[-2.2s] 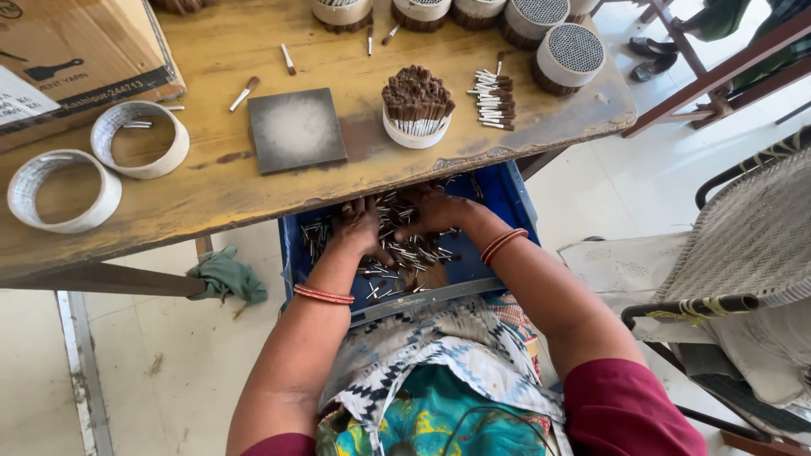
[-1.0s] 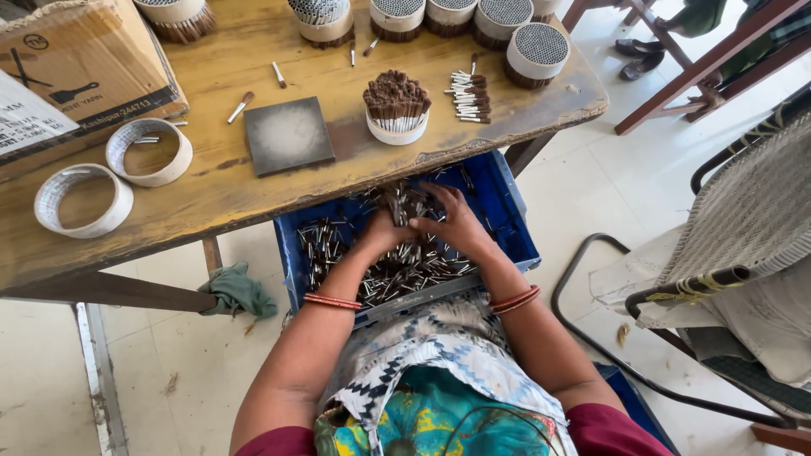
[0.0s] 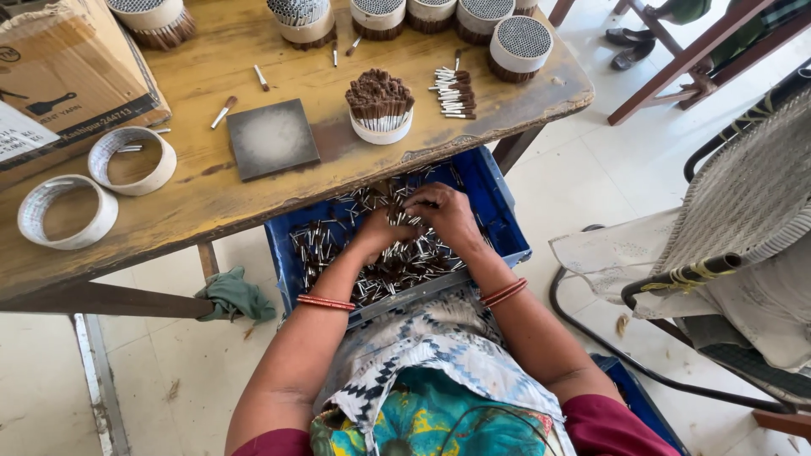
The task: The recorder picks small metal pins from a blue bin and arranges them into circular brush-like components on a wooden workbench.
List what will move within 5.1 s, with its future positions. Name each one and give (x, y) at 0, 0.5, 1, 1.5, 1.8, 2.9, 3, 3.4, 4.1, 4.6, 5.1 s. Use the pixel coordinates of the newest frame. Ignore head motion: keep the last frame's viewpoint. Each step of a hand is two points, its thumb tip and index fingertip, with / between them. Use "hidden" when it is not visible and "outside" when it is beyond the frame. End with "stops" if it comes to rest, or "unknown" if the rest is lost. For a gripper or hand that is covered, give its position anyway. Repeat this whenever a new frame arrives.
bunch of brown brush heads with metal ferrules: (402, 214) (400, 203) (390, 221) (399, 208) (386, 206) (394, 206) (394, 210) (387, 211) (392, 217) (391, 207) (396, 221)
left hand: (420, 233)/(417, 220) (413, 227)/(404, 202) (390, 187)/(399, 192) (424, 228)/(417, 210) (402, 199)/(403, 198) (410, 226)/(399, 196) (412, 228)/(401, 210) (392, 189)/(398, 185) (389, 185)/(404, 197) (406, 221)/(396, 207) (419, 230)/(427, 211)
right hand: (409, 214)/(406, 203) (405, 207)/(410, 185) (403, 207)/(403, 197) (410, 209)/(405, 199) (402, 208)/(405, 198) (398, 219)/(391, 200) (401, 216)/(393, 208) (401, 206)/(401, 189) (409, 202)/(403, 192) (404, 216)/(395, 207) (387, 247)/(392, 183)

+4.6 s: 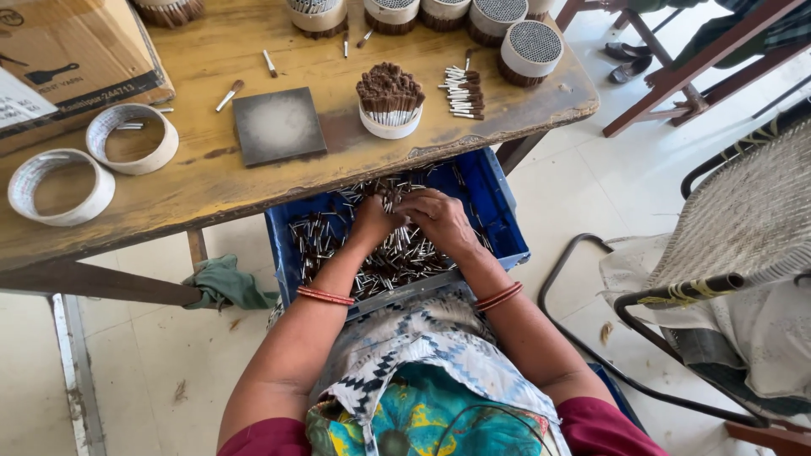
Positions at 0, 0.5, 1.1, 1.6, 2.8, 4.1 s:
left hand: (406, 220)/(397, 205) (420, 229)/(429, 211) (414, 225)/(410, 216) (392, 185)/(400, 188) (396, 187)/(405, 193) (416, 225)/(413, 197)
right hand: (407, 214)/(398, 205) (389, 244)/(398, 180) (414, 215)/(406, 204) (397, 234)/(380, 207) (415, 204)/(411, 192) (413, 206)/(412, 185)

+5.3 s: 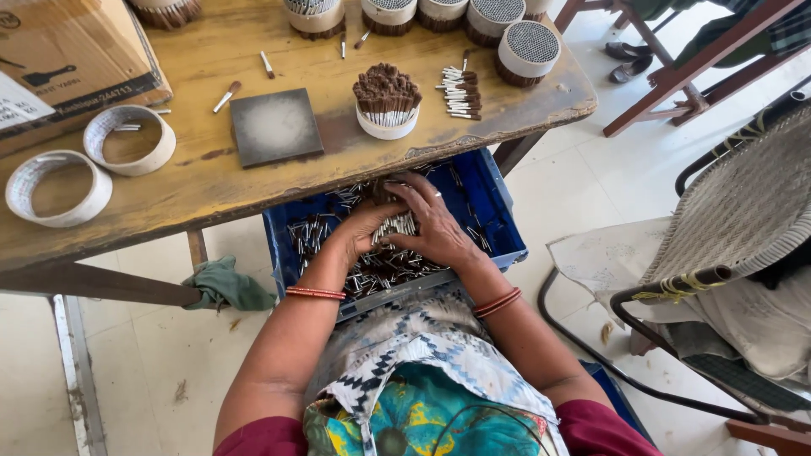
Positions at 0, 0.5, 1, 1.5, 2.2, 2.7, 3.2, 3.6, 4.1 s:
bunch of brown brush heads with metal ferrules: (394, 224) (388, 207) (394, 220) (391, 201) (396, 208) (397, 218) (395, 203) (392, 208) (397, 223)
left hand: (406, 203)/(413, 196) (386, 183)/(392, 183) (402, 198)/(407, 194) (407, 216)/(407, 199) (409, 222)/(412, 200) (403, 202)/(405, 191) (412, 220)/(413, 200) (398, 187)/(402, 184) (412, 227)/(418, 216)
right hand: (388, 236)/(389, 192) (388, 240)/(374, 227) (386, 244)/(385, 200) (406, 215)/(402, 195) (403, 213)/(402, 196) (393, 233)/(396, 195) (403, 215)/(404, 186) (418, 203)/(413, 191) (393, 242)/(386, 189)

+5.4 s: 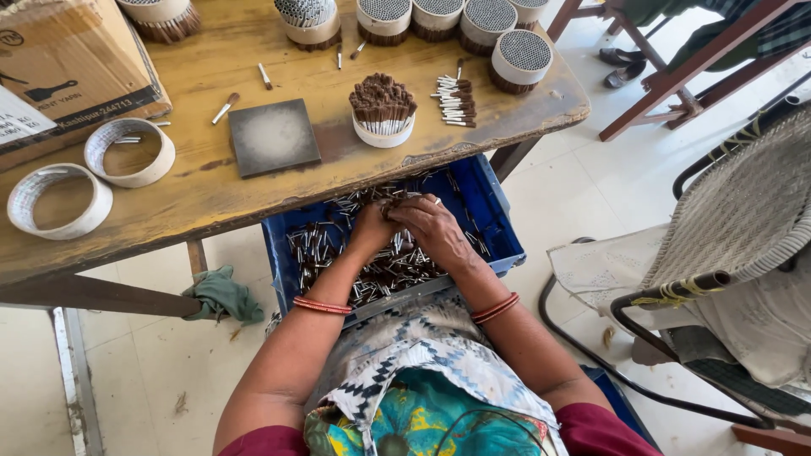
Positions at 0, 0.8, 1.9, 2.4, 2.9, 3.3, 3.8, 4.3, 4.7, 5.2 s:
left hand: (407, 220)/(405, 209) (414, 219)/(412, 203) (403, 222)/(408, 206) (399, 194)/(401, 193) (409, 221)/(405, 201) (406, 219)/(404, 205) (400, 193)/(397, 186) (415, 230)/(415, 220) (413, 236)/(412, 225) (414, 215)/(415, 205)
right hand: (401, 222)/(393, 210) (411, 207)/(410, 190) (395, 223)/(390, 206) (420, 207)/(415, 195) (398, 218)/(401, 193) (400, 221)/(395, 209) (421, 208)/(417, 200) (410, 213)/(406, 201) (411, 214)/(401, 202) (422, 205)/(413, 189)

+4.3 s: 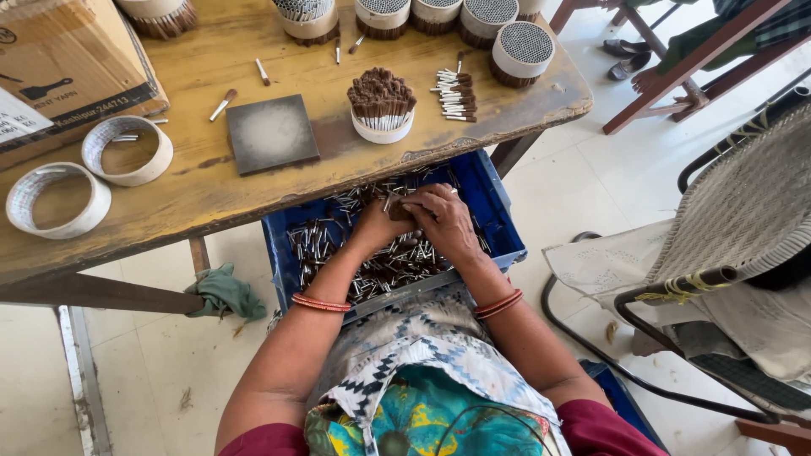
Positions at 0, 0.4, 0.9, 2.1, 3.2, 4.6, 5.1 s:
left hand: (415, 226)/(415, 215) (414, 231)/(413, 221) (414, 211)/(415, 201) (397, 195)/(400, 187) (411, 209)/(403, 192) (406, 221)/(404, 209) (410, 206)/(410, 196)
right hand: (410, 209)/(406, 196) (411, 209)/(401, 198) (422, 201)/(413, 185) (394, 231)/(387, 224) (412, 209)/(413, 195) (398, 219)/(393, 204) (416, 208)/(413, 199)

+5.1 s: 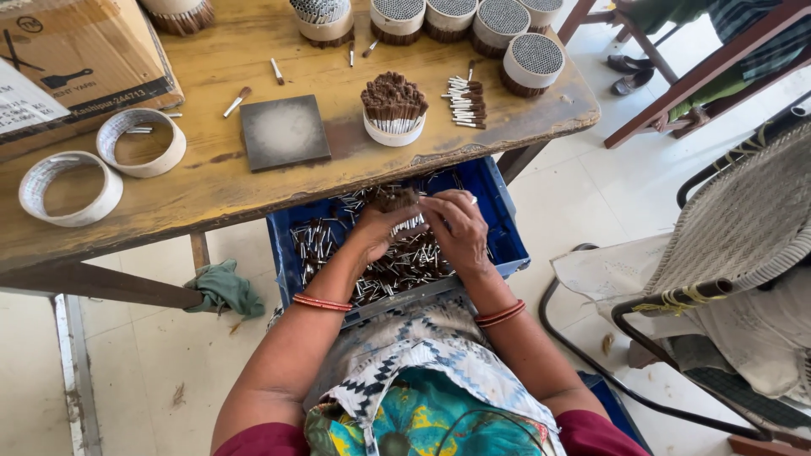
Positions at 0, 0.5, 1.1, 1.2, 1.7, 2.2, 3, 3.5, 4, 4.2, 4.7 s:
bunch of brown brush heads with metal ferrules: (400, 212) (401, 209) (399, 208) (397, 209) (406, 226) (398, 213) (413, 231) (442, 243) (446, 225) (428, 196) (427, 205)
left hand: (416, 208)/(415, 198) (417, 227)/(411, 202) (408, 196)/(409, 186) (408, 198)/(409, 191) (422, 228)/(425, 216) (400, 193)/(411, 190) (434, 245)/(439, 232) (444, 240)/(446, 210) (455, 229)/(452, 175) (447, 204)/(452, 193) (442, 220)/(433, 181)
right hand: (422, 211)/(420, 201) (409, 220)/(405, 202) (418, 213)/(419, 204) (416, 215)/(418, 204) (400, 249)/(394, 196) (398, 241)/(389, 230) (405, 254)/(401, 202) (445, 235)/(439, 228) (446, 208)/(443, 207) (459, 182)/(461, 175) (435, 203)/(435, 188)

